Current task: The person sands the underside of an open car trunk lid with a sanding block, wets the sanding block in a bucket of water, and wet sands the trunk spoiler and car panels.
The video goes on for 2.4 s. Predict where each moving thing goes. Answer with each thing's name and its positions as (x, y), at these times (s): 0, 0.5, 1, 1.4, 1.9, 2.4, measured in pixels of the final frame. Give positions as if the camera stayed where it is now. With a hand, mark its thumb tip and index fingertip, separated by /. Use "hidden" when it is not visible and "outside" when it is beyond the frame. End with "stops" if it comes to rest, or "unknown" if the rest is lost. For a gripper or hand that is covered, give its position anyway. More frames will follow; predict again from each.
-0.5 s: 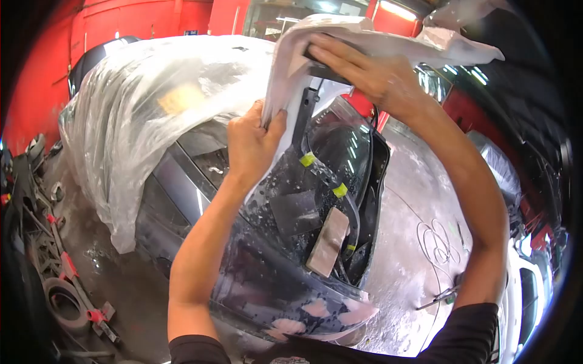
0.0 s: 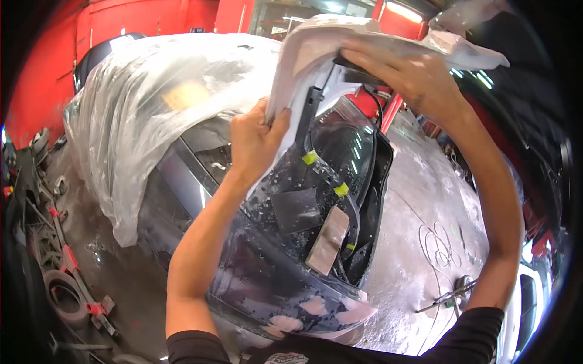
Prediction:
black sanding block: (360, 69) (313, 69) (353, 68) (348, 68) (323, 67) (328, 65)
right hand: (390, 73)/(346, 52) (342, 81)/(298, 58) (389, 70)/(343, 50) (379, 73)/(336, 49) (360, 74)/(313, 50) (356, 81)/(317, 53)

